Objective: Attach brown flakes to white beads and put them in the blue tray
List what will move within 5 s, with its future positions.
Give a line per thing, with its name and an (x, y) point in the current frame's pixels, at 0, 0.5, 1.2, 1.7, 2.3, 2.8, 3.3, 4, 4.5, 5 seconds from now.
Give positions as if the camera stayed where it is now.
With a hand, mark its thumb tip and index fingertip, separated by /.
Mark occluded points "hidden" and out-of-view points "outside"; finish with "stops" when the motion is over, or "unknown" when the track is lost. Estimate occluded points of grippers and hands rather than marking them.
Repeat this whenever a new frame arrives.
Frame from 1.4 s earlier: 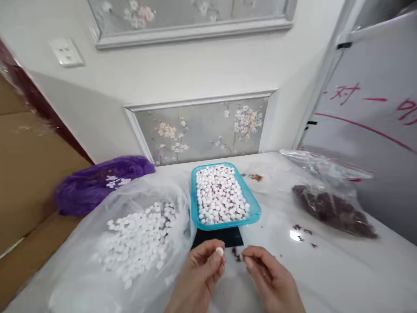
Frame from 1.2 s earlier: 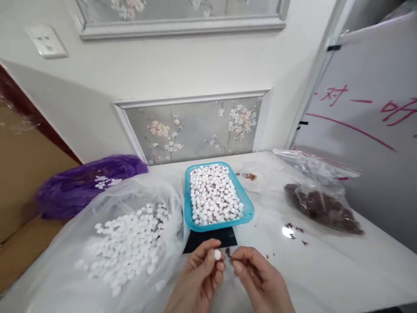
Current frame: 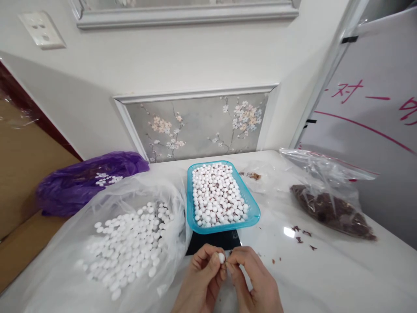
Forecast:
white bead: (222, 258) (219, 260) (218, 252) (219, 257) (216, 256) (217, 260) (211, 244) hidden hidden hidden
small brown flake: (225, 262) (222, 260) (217, 258) hidden hidden hidden hidden hidden hidden hidden
left hand: (220, 254)/(219, 258) (219, 256)/(218, 261) (217, 250)/(215, 243) (224, 257)/(221, 249) (221, 255)/(217, 252) (222, 264)/(217, 252) (211, 241)/(213, 240) (150, 241)/(163, 232) (142, 252)/(150, 241) (173, 270)/(175, 261)
right hand: (232, 262)/(227, 273) (229, 262)/(227, 278) (232, 253)/(233, 260) (253, 259)/(254, 266) (250, 260)/(251, 269) (250, 260)/(251, 270) (242, 259)/(236, 260) (248, 262)/(240, 259) (247, 265)/(240, 268) (248, 266)/(240, 262)

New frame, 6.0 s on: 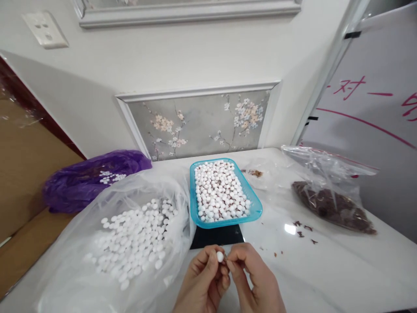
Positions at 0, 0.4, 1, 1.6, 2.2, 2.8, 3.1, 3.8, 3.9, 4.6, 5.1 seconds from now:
small brown flake: (225, 259) (224, 260) hidden hidden hidden hidden hidden (217, 265) hidden hidden hidden
left hand: (221, 252)/(220, 254) (220, 253)/(221, 259) (220, 254)/(223, 260) (218, 253)/(218, 256) (219, 252)/(220, 255) (220, 252)/(216, 244) (220, 253)/(217, 246) (220, 260)/(216, 247) (222, 259)/(218, 246) (199, 223)/(208, 218) (157, 250)/(170, 249)
right hand: (232, 260)/(229, 273) (232, 260)/(228, 272) (233, 259)/(229, 274) (231, 255)/(226, 263) (228, 256)/(225, 265) (260, 255)/(253, 255) (251, 253)/(243, 250) (247, 254)/(241, 252) (247, 254)/(241, 255) (251, 259)/(248, 260) (255, 260)/(249, 258)

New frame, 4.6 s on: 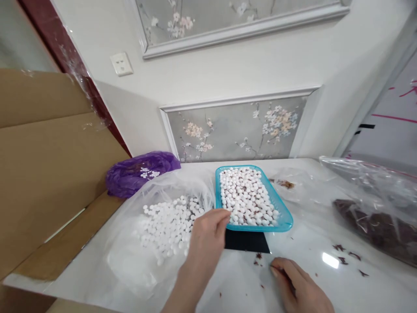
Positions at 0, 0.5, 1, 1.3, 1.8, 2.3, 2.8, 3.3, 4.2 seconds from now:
small brown flake: hidden hidden (272, 267) (259, 263) (253, 261) (254, 261) (254, 259) stops
left hand: (227, 218)/(235, 214) (186, 235)/(197, 237) (249, 251)/(248, 246) (249, 248)/(252, 256) (252, 255)/(250, 251) (250, 257)/(247, 252) (250, 258)/(243, 248) (251, 257)/(244, 250) (248, 255)/(241, 250)
right hand: (277, 267)/(273, 268) (281, 268)/(274, 265) (276, 265)/(273, 265) (263, 263)/(259, 266) (257, 263)/(254, 268) (259, 262)/(257, 271) (259, 261)/(255, 268) (260, 260)/(257, 267) (259, 258)/(256, 264)

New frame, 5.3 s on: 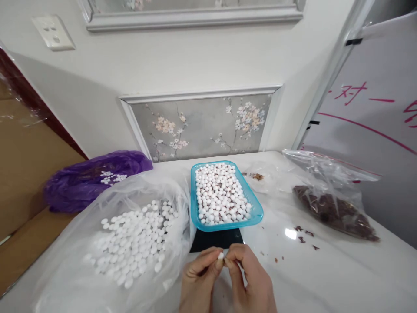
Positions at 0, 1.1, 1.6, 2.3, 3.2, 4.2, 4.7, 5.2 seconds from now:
white bead: (221, 256) (216, 249) (215, 251) (220, 260) hidden hidden hidden hidden
left hand: (222, 260)/(218, 254) (217, 254)/(212, 241) (217, 257)/(212, 245) (226, 262)/(219, 253) (212, 205)/(221, 197) (130, 233)/(140, 224) (153, 248)/(166, 240) (200, 260)/(201, 252)
right hand: (232, 259)/(228, 269) (251, 264)/(244, 266) (254, 262)/(249, 264) (234, 259)/(230, 262) (236, 256)/(231, 264) (244, 262)/(241, 263) (245, 265)/(241, 260) (244, 260)/(241, 259)

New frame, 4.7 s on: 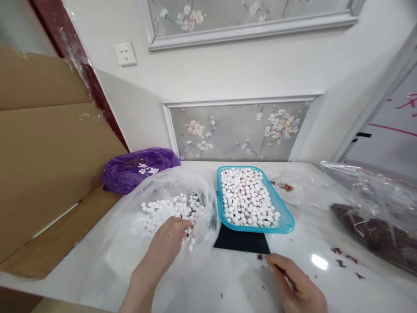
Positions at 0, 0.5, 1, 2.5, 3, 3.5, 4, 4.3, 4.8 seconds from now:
white bead: hidden (233, 247) (244, 251) (248, 256) (248, 253) (243, 250) (242, 252) (243, 250) (249, 250)
small brown flake: hidden (264, 259) (254, 257) hidden (251, 255) hidden hidden hidden hidden
left hand: (184, 230)/(194, 226) (232, 246)/(232, 240) (244, 244)/(248, 254) (247, 249)/(254, 259) (247, 245)/(251, 247) (247, 247)/(246, 243) (246, 250)/(245, 252) (246, 247)/(246, 248) (253, 245)/(254, 248)
right hand: (271, 266)/(266, 262) (270, 261)/(267, 260) (261, 257)/(256, 264) (254, 256)/(253, 266) (258, 249)/(259, 252) (285, 259)/(283, 266) (278, 261)/(277, 269) (264, 253)/(256, 251) (264, 257)/(258, 261)

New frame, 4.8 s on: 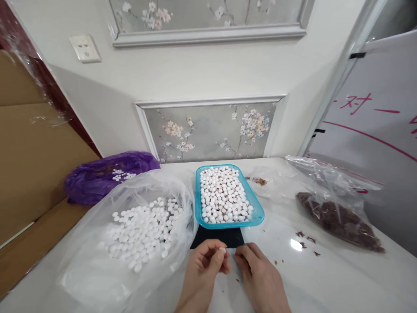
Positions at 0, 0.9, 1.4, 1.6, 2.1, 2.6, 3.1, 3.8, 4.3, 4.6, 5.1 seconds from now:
white bead: hidden hidden (195, 239) (209, 247) (220, 249) (219, 251) (220, 252) (220, 252) (222, 254) (222, 255) (221, 251)
small brown flake: hidden hidden (238, 255) (238, 254) (238, 253) (230, 257) (226, 259) (224, 257) (226, 258) hidden hidden
left hand: (225, 246)/(227, 248) (166, 230)/(179, 224) (191, 232)/(198, 232) (208, 242)/(212, 240) (221, 256)/(218, 245) (220, 249)/(222, 247) (221, 247)/(224, 250) (220, 247)/(224, 254) (223, 251)/(223, 254) (225, 256)/(224, 256) (222, 250)/(221, 249)
right hand: (240, 254)/(236, 259) (244, 254)/(238, 256) (246, 253)/(241, 251) (245, 254)/(242, 256) (244, 256)/(244, 257) (234, 257)/(233, 260) (231, 257)/(229, 267) (230, 257)/(228, 269) (230, 258)/(227, 270) (229, 258)/(228, 270) (232, 252)/(232, 246)

